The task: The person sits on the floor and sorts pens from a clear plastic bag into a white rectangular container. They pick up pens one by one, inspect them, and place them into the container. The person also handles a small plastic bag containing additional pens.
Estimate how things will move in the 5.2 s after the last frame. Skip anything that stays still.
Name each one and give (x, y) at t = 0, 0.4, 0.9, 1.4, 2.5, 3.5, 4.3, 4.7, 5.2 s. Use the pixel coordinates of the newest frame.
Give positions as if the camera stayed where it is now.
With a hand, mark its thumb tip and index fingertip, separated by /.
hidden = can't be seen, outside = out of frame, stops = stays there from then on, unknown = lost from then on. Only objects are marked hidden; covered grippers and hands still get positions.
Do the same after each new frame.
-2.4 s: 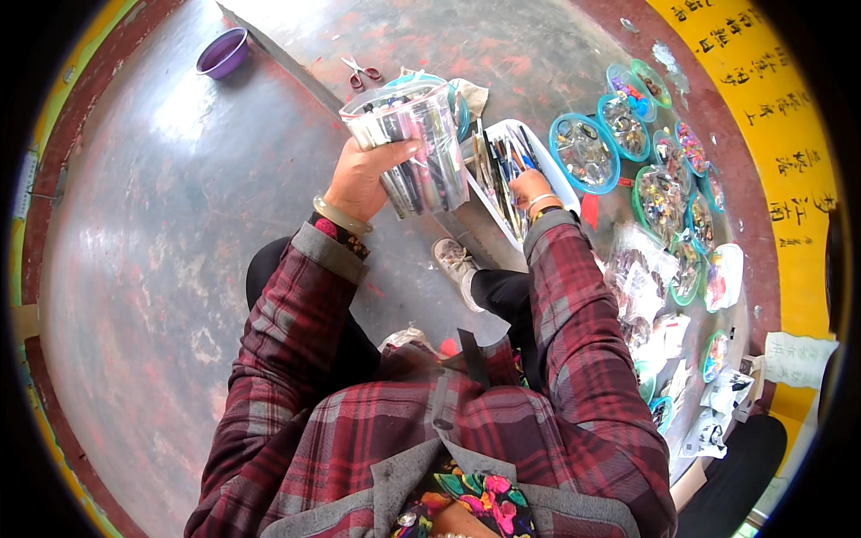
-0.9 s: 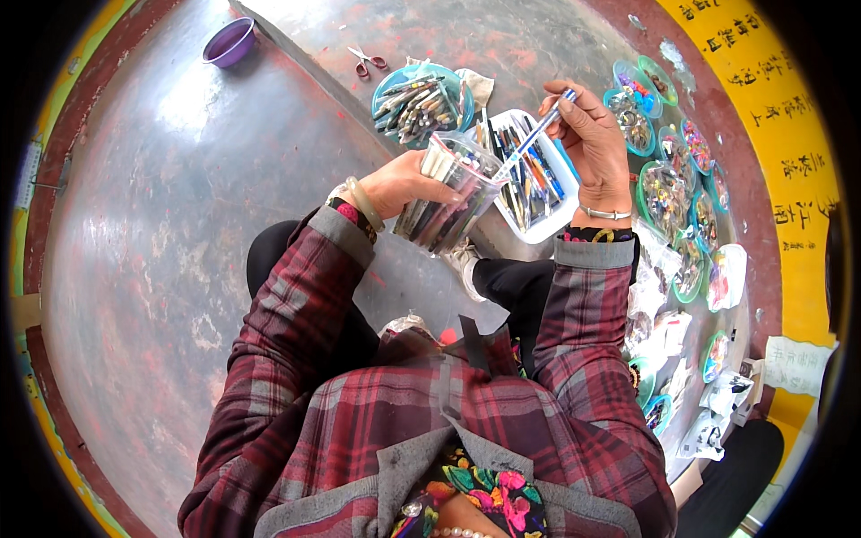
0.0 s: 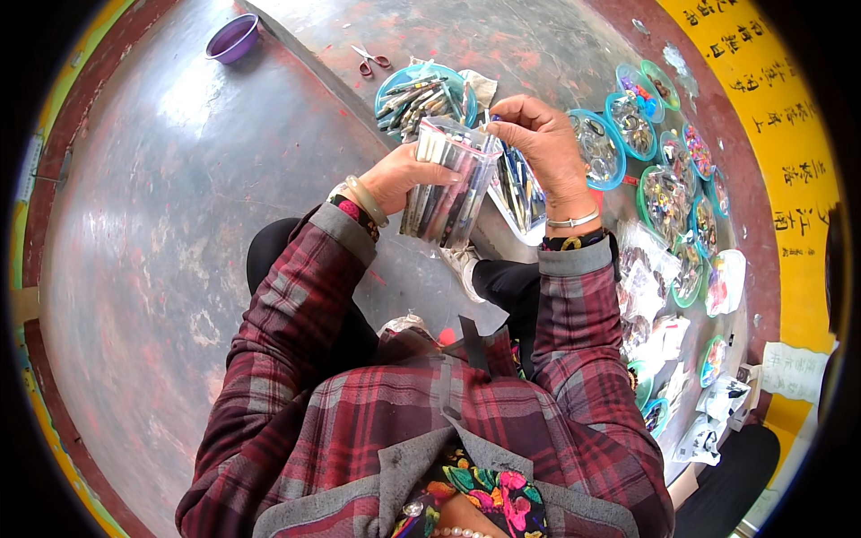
clear zip bag full of pens: (449, 184) (448, 178) (445, 175) (431, 141) (421, 129) (414, 124) (452, 168) (460, 173) (459, 182)
dark blue pen with silver trim: hidden hidden hidden hidden hidden hidden (565, 89) (550, 116) (548, 120)
left hand: (455, 176)/(467, 158) (457, 174)/(465, 155) (452, 166)/(460, 149) (430, 135)/(437, 109) (419, 127)/(428, 106) (412, 120)/(418, 100) (455, 163)/(465, 143) (466, 184)/(473, 162) (471, 190)/(474, 170)
right hand: (490, 127)/(490, 115) (479, 129)/(494, 131) (468, 135)/(485, 131) (462, 143)/(461, 101) (463, 145)/(452, 137) (522, 187)/(524, 189) (607, 100)/(597, 92) (598, 96)/(584, 86) (590, 95)/(575, 87)

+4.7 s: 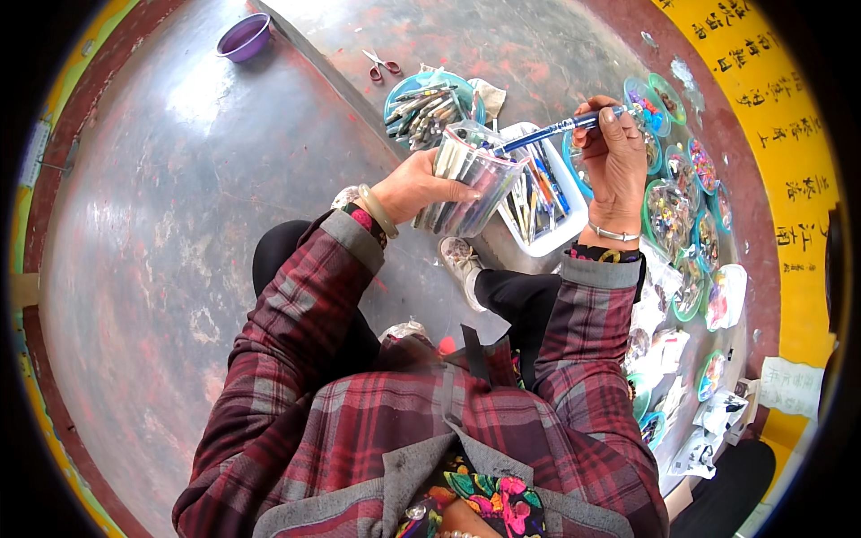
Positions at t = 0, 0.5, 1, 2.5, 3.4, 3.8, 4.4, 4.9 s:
clear zip bag full of pens: (468, 183) (466, 192) (461, 196) (463, 197) (462, 188) (461, 187) (463, 195) (453, 171)
dark blue pen with silver trim: (558, 129) (557, 133) (548, 139) (521, 149) (483, 172) (474, 186) hidden hidden
left hand: (474, 194)/(481, 172) (478, 200)/(482, 179) (476, 201)/(480, 181) (475, 196)/(482, 178) (473, 184)/(478, 170) (473, 183)/(477, 165) (468, 175)/(479, 169) (453, 147)/(464, 136)
right hand: (607, 111)/(593, 101) (598, 110)/(585, 100) (583, 112)/(568, 105) (535, 121)/(536, 131) (503, 132)/(500, 123) (489, 136)/(492, 132) (487, 140)/(487, 135) (474, 135)/(484, 101)

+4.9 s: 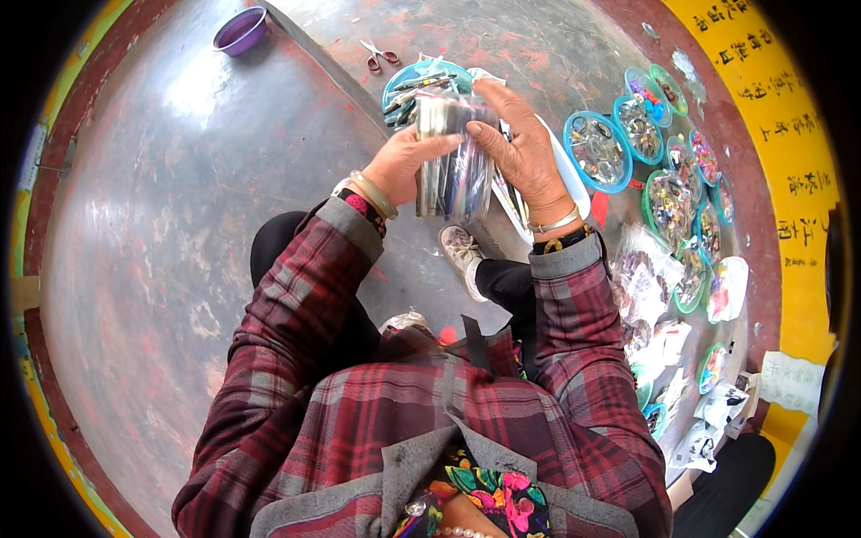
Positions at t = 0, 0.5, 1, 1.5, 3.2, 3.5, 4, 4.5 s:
clear zip bag full of pens: (453, 159) (448, 129) (654, 235) (608, 295) (602, 289) stops
left hand: (453, 134)/(464, 124) (433, 116)/(450, 105) (425, 119)/(454, 121) (454, 146)/(468, 147) (464, 167)/(470, 166) (454, 165)/(457, 163) (426, 189)/(423, 190) (422, 195)/(418, 196)
right hand: (474, 121)/(485, 87) (453, 175)/(447, 147) (636, 271)/(645, 249) (602, 306)/(604, 305) (632, 320)/(641, 315) (653, 349)/(654, 350) (647, 339)/(646, 347) (646, 352)/(644, 354)

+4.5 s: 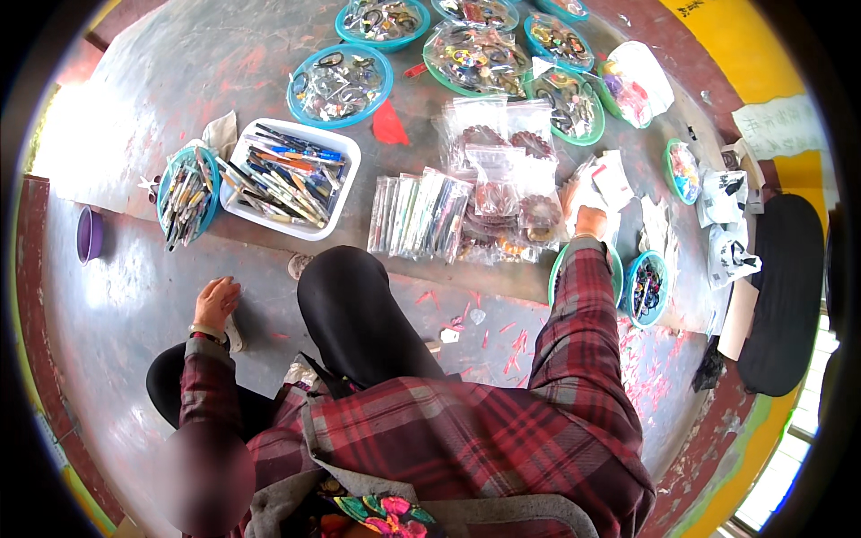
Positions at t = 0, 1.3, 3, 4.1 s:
small clear zip bag with red seal: hidden (136, 249) (177, 261) (176, 262)
left hand: (223, 279)/(228, 278) (132, 275)/(117, 249) (157, 264)/(163, 253) (156, 261)/(164, 256)
right hand: (584, 215)/(584, 218) (159, 243)/(158, 236) (452, 126)/(455, 106) (176, 248)/(186, 244)

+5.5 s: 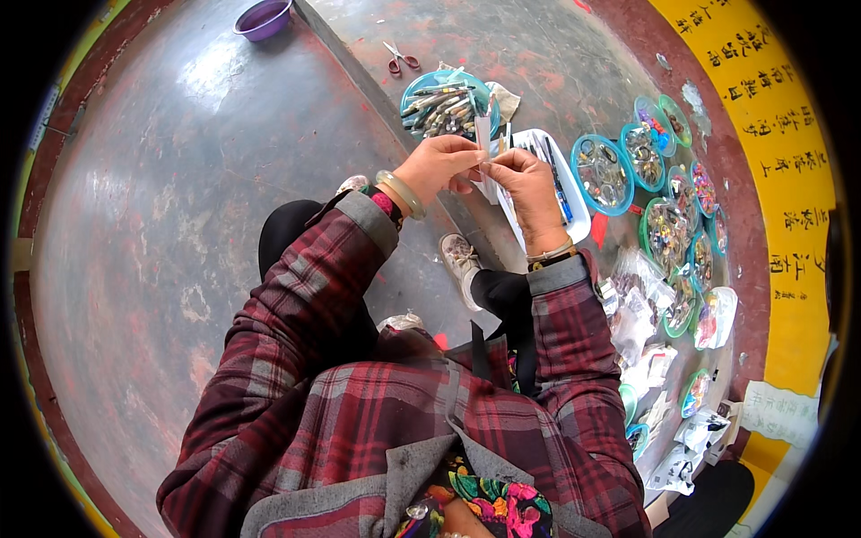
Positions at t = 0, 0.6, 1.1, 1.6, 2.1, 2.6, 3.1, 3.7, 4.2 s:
small clear zip bag with red seal: (483, 159) (485, 162) (465, 163) (469, 169) (458, 183) (463, 184) (462, 179) (470, 177) (467, 166)
left hand: (479, 151)/(484, 155) (472, 157)/(472, 165) (468, 156)/(469, 166) (479, 167)/(476, 177) (469, 174)/(469, 163) (474, 180)/(476, 171) (457, 159)/(461, 163) (479, 170)/(479, 161) (456, 149)/(463, 154)
right hand: (486, 166)/(487, 167) (504, 157)/(508, 160) (483, 169)/(484, 151) (480, 182)/(480, 171) (486, 188)/(476, 180) (487, 192)/(477, 180) (485, 191)/(462, 171) (498, 182)/(487, 170) (482, 186)/(466, 162)

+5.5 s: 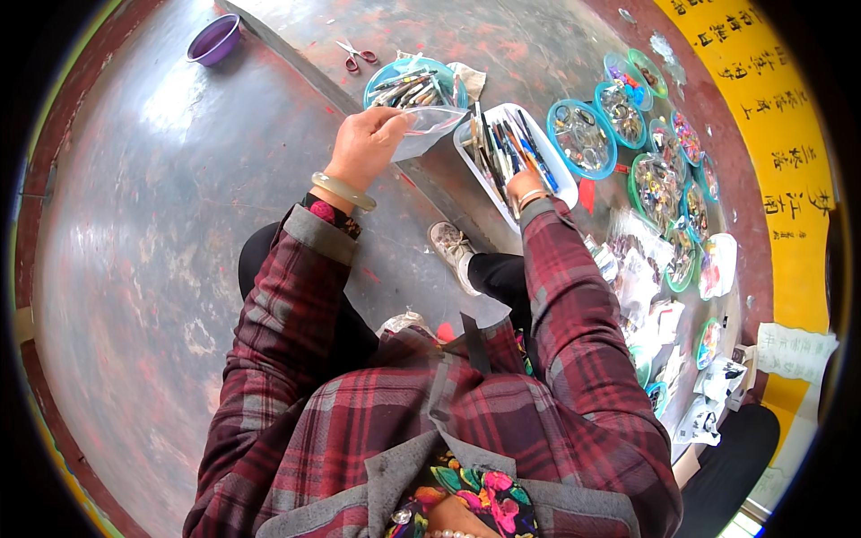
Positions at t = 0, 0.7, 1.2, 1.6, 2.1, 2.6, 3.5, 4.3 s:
small clear zip bag with red seal: (422, 133) (431, 156) (439, 171) (435, 186) (433, 196) (436, 196) (431, 168) (423, 141)
cream-colored pen: hidden (477, 126) (470, 152) (454, 153) (412, 201) (416, 201) (412, 163) (388, 149)
left hand: (395, 120)/(398, 121) (420, 140)/(420, 145) (428, 151)/(430, 155) (437, 152)/(438, 163) (429, 146)/(443, 154) (436, 134)/(445, 136) (426, 149)/(431, 146) (414, 137)/(421, 126)
right hand: (506, 185)/(507, 183) (528, 139)/(517, 132) (489, 153)/(477, 142) (474, 144)/(464, 133) (435, 162)/(431, 153) (440, 158)/(433, 150) (462, 136)/(454, 127) (499, 179)/(502, 181)

